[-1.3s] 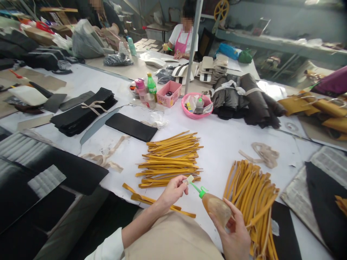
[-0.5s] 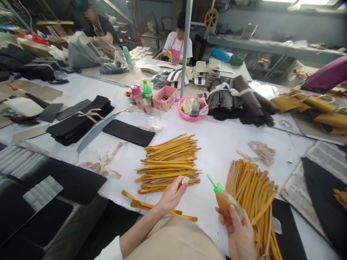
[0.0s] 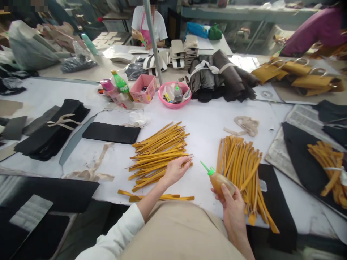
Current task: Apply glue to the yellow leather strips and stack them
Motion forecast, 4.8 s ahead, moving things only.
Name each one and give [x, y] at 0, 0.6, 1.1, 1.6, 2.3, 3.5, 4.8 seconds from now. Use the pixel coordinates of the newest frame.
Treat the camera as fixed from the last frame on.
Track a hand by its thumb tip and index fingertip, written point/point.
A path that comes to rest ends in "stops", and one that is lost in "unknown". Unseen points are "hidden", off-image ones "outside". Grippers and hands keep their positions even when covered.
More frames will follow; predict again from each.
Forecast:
glue bottle with green nozzle: [221, 183] [217, 187] [214, 186] [216, 187] [213, 188] [207, 192] [204, 187]
yellow leather strip: [157, 198] [152, 197] [154, 185] [156, 196] [157, 194] [157, 198] [157, 198]
left hand: [190, 164]/[191, 160] [175, 197]/[171, 197] [179, 179]/[178, 181] [182, 177]/[174, 185] [180, 174]/[180, 183] [178, 176]/[177, 182] [178, 176]/[177, 182]
right hand: [221, 185]/[224, 181] [218, 187]/[220, 185] [215, 186]/[218, 183] [217, 187]/[219, 184] [213, 189]/[218, 182] [205, 199]/[216, 186] [202, 193]/[214, 181]

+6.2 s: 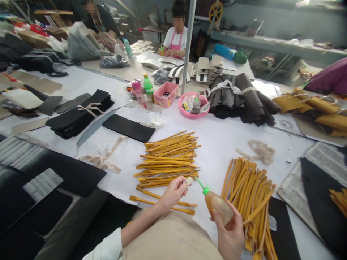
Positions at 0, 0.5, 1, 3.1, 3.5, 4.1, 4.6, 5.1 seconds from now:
glue bottle with green nozzle: [217, 207] [213, 212] [215, 211] hidden [211, 202] [223, 211] [230, 213] [228, 215]
yellow leather strip: [162, 201] [162, 202] [163, 201] [151, 170] [151, 170] hidden hidden hidden
left hand: [188, 183]/[186, 188] [188, 182]/[186, 189] [188, 182]/[188, 189] [117, 172]/[117, 168] [116, 171]/[117, 173] [184, 198]/[184, 196] [193, 192]/[192, 192] [193, 187]/[190, 193]
right hand: [214, 210]/[226, 202] [211, 218]/[222, 206] [211, 215]/[222, 204] unknown

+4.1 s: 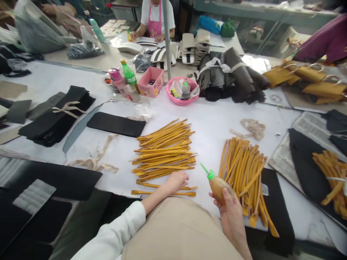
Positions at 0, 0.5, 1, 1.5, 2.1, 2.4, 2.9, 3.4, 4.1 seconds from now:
glue bottle with green nozzle: [221, 189] [227, 190] [225, 192] [222, 193] [215, 193] stops
yellow leather strip: [165, 187] [167, 182] [168, 187] [165, 190] [164, 193] [164, 193] [162, 193] stops
left hand: [184, 183]/[184, 181] [191, 176]/[190, 177] [190, 172]/[188, 179] [189, 169]/[187, 178] [189, 169]/[187, 178] stops
right hand: [223, 189]/[222, 185] [229, 189]/[226, 185] [227, 192]/[226, 187] [223, 195]/[226, 186] [212, 200]/[223, 187] [213, 198]/[224, 187] [213, 197]/[225, 185] [210, 195]/[223, 184] [210, 194]/[224, 183]

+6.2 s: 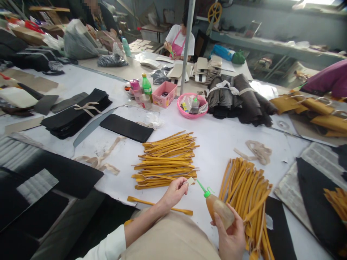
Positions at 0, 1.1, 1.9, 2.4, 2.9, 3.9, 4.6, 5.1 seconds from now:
glue bottle with green nozzle: [219, 210] [226, 209] [232, 213] [230, 213] [230, 211] [227, 212] [220, 219] [218, 218]
yellow leather strip: [159, 204] [162, 203] [163, 191] [160, 189] stops
yellow leather strip: [160, 207] [160, 207] [160, 207] [163, 201] [166, 197] [168, 200] [165, 204] [164, 205]
left hand: [190, 183]/[188, 188] [193, 184]/[191, 190] [195, 202]/[193, 196] [187, 205]/[186, 206] [192, 192]/[190, 199] [195, 192]/[191, 199] [193, 190]/[192, 196] [192, 192]/[192, 193]
right hand: [215, 213]/[226, 205] [226, 210]/[229, 207] [233, 213]/[235, 211] [231, 214]/[233, 210] [231, 212]/[233, 208] [228, 213]/[231, 208] [217, 225]/[229, 212] [214, 224]/[227, 213]

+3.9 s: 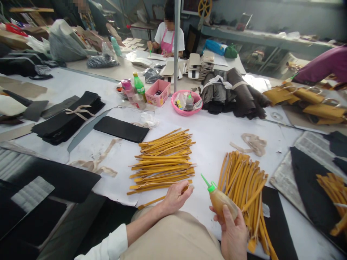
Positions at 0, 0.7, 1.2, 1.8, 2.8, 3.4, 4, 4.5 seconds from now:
glue bottle with green nozzle: [223, 204] [217, 211] [215, 210] [213, 210] [212, 211] [211, 210] stops
yellow leather strip: [165, 197] [162, 201] stops
left hand: [191, 187]/[188, 194] [189, 186]/[189, 191] [188, 187]/[188, 189] stops
right hand: [223, 205]/[227, 200] [214, 217]/[225, 204] [211, 216]/[223, 204] [212, 217]/[221, 204] [211, 217]/[220, 203] [210, 216]/[219, 202] stops

